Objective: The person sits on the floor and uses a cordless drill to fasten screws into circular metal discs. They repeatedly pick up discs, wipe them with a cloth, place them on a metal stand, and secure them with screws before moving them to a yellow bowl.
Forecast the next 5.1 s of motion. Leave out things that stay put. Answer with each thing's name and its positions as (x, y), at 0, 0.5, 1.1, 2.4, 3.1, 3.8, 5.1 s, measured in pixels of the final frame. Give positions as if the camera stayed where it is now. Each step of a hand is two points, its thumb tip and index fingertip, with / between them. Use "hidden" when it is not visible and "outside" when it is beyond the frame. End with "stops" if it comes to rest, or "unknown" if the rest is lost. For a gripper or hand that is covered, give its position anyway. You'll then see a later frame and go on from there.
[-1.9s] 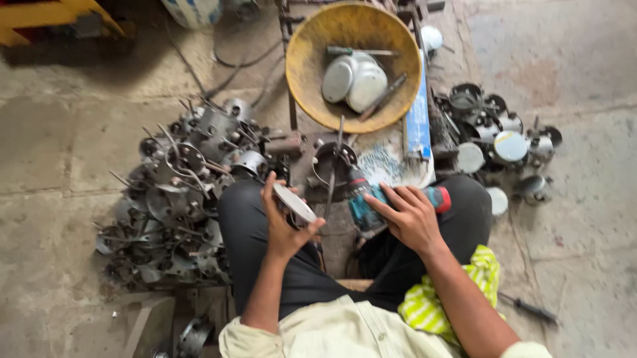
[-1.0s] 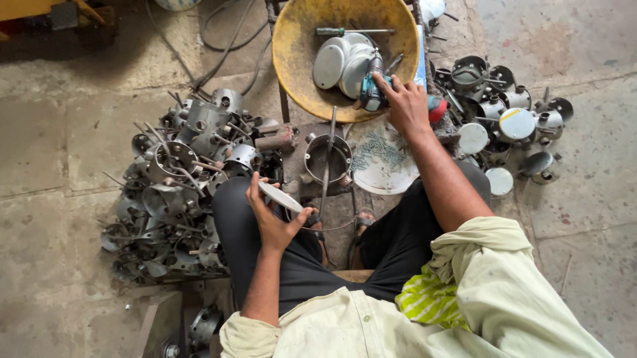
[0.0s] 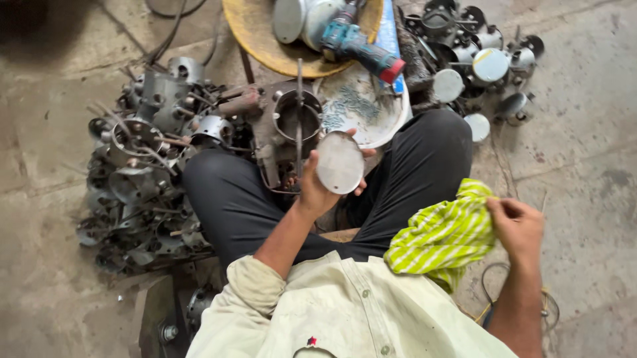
round metal disc: (339, 163) (342, 160) (368, 167) hidden (289, 112) (292, 113) (295, 101)
green and white striped cloth: (443, 235) (456, 235) (437, 202) (431, 190) (427, 185) stops
cylindrical metal housing with rod: (299, 116) (299, 116) (299, 116) (299, 116) (299, 116) (312, 113) (298, 110)
left hand: (307, 150)/(351, 128) (314, 152)/(354, 133) (350, 152)/(389, 153) (382, 162)/(390, 171) (289, 123)/(268, 121) (317, 142)/(280, 82) (324, 115)/(314, 99)
right hand: (490, 200)/(490, 200) (521, 207)/(511, 210) (366, 200)/(365, 183) (386, 187)/(395, 159) (480, 156)/(493, 153) (331, 142)/(308, 76) (362, 93)/(368, 90)

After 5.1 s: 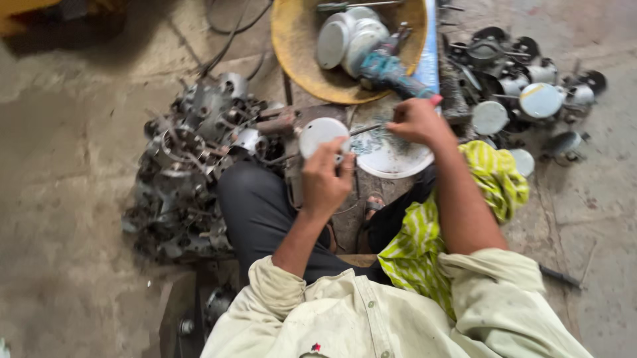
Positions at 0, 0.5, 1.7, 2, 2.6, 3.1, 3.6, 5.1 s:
teal cordless drill: (390, 71) (390, 71) (383, 213) (376, 210) (370, 222) (413, 203) (413, 206) (404, 206)
small silver screw: hidden (365, 150) (321, 168) (319, 165) (326, 167) (366, 142) (367, 147) (357, 153)
left hand: (351, 153)/(342, 136) (357, 157)/(358, 144) (313, 159)/(321, 157) (309, 160)/(316, 157) (317, 159)/(327, 159) (335, 157)/(298, 106) (330, 171)/(315, 110) (339, 174)/(318, 113)
right hand: (390, 126)/(397, 123) (371, 141)/(366, 136) (356, 234)/(356, 202) (354, 236)/(350, 203) (361, 226)/(362, 202) (385, 221)/(387, 189) (385, 225)/(388, 193) (383, 225)/(383, 198)

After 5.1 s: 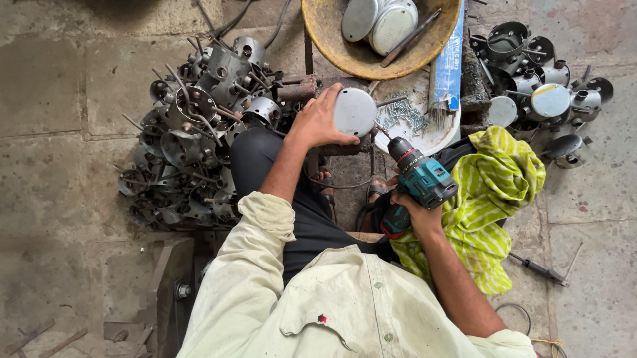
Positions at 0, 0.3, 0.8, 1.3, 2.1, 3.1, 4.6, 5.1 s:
teal cordless drill: (419, 181) (421, 180) (404, 176) (402, 166) (396, 109) (372, 53) (512, 101) (516, 102)
round metal disc: (353, 112) (360, 122) (362, 129) (362, 131) (360, 124) (357, 108) stops
small silver screw: (376, 124) (380, 122) (361, 120) (360, 117) hidden hidden (346, 90) (346, 90)
left hand: (355, 145)/(339, 82) (355, 155)/(349, 93) (353, 161)/(354, 104) (355, 161)/(350, 106) (360, 152)/(346, 95) (358, 140)/(337, 82) (363, 137)/(338, 75) (419, 134)/(420, 135)
right hand: (397, 198)/(399, 172) (399, 197)/(400, 179) (390, 194)/(402, 190) (393, 184)/(400, 178) (412, 130)/(413, 119) (397, 74)/(400, 51) (489, 114)/(489, 91) (493, 116)/(492, 97)

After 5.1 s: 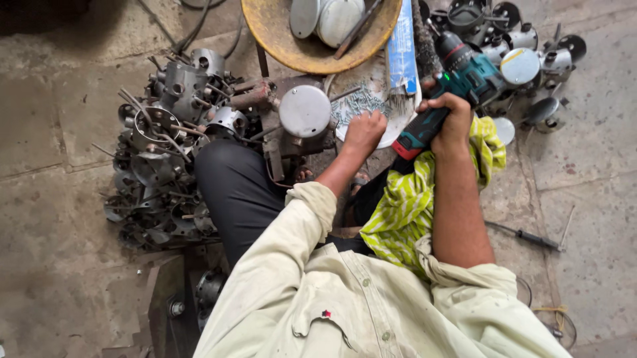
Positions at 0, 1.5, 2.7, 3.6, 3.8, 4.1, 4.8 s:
teal cordless drill: (460, 85) (366, 176) (377, 187) (376, 183) (375, 185) (410, 173) (388, 165)
small silver screw: hidden (315, 128) (316, 134) (334, 122) (336, 127) (352, 119) (325, 130)
left hand: (378, 125)/(379, 126) (305, 123)/(311, 122) (308, 135)/(318, 131) (328, 123)/(332, 112) (328, 125)/(334, 120) (310, 122)/(279, 85) (321, 146)/(293, 93)
right hand: (439, 101)/(437, 82) (356, 201)/(343, 173) (353, 204)/(352, 178) (374, 203)/(359, 175) (371, 204)/(356, 176) (386, 199)/(382, 164) (382, 190)/(388, 177)

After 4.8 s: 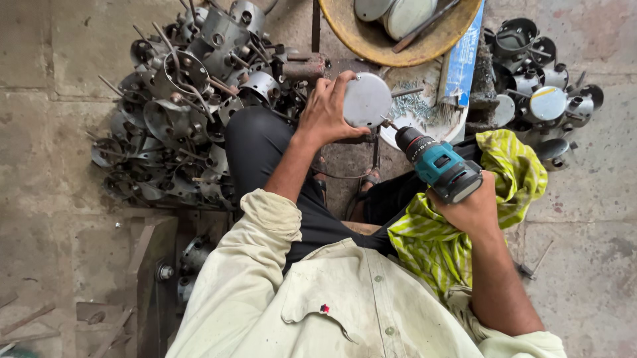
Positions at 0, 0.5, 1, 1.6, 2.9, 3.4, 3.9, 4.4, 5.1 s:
teal cordless drill: (441, 167) (417, 188) (405, 189) (410, 169) (398, 94) (397, 95) stops
round metal disc: (365, 100) (375, 111) (373, 112) (371, 111) (363, 99) stops
small silver screw: (383, 119) (378, 136) (375, 140) hidden hidden hidden hidden hidden hidden
left hand: (362, 135)/(352, 75) (364, 146)/(363, 90) (367, 146)/(361, 91) (366, 147)/(365, 95) (363, 134)/(357, 85) (360, 132)/(354, 85) (356, 132)/(351, 86) (356, 133)/(354, 84) (353, 128)/(352, 81)
right hand: (429, 191)/(439, 179) (414, 207)/(418, 174) (406, 203)/(408, 175) (424, 190)/(414, 162) (424, 110)/(430, 93) (421, 113)/(427, 92) stops

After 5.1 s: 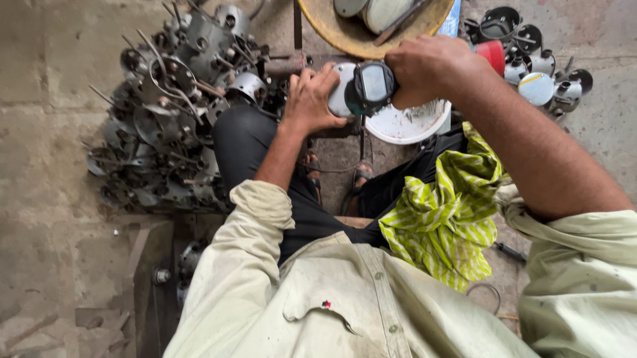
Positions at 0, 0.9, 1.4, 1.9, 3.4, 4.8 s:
teal cordless drill: (376, 86) (378, 89) (374, 90) (378, 92) (382, 40) (355, 37)
right hand: (404, 102)/(406, 80) (405, 102)/(407, 84) (403, 104)/(405, 83) (407, 102)/(408, 86) (404, 71)/(403, 50) (387, 56)/(380, 39)

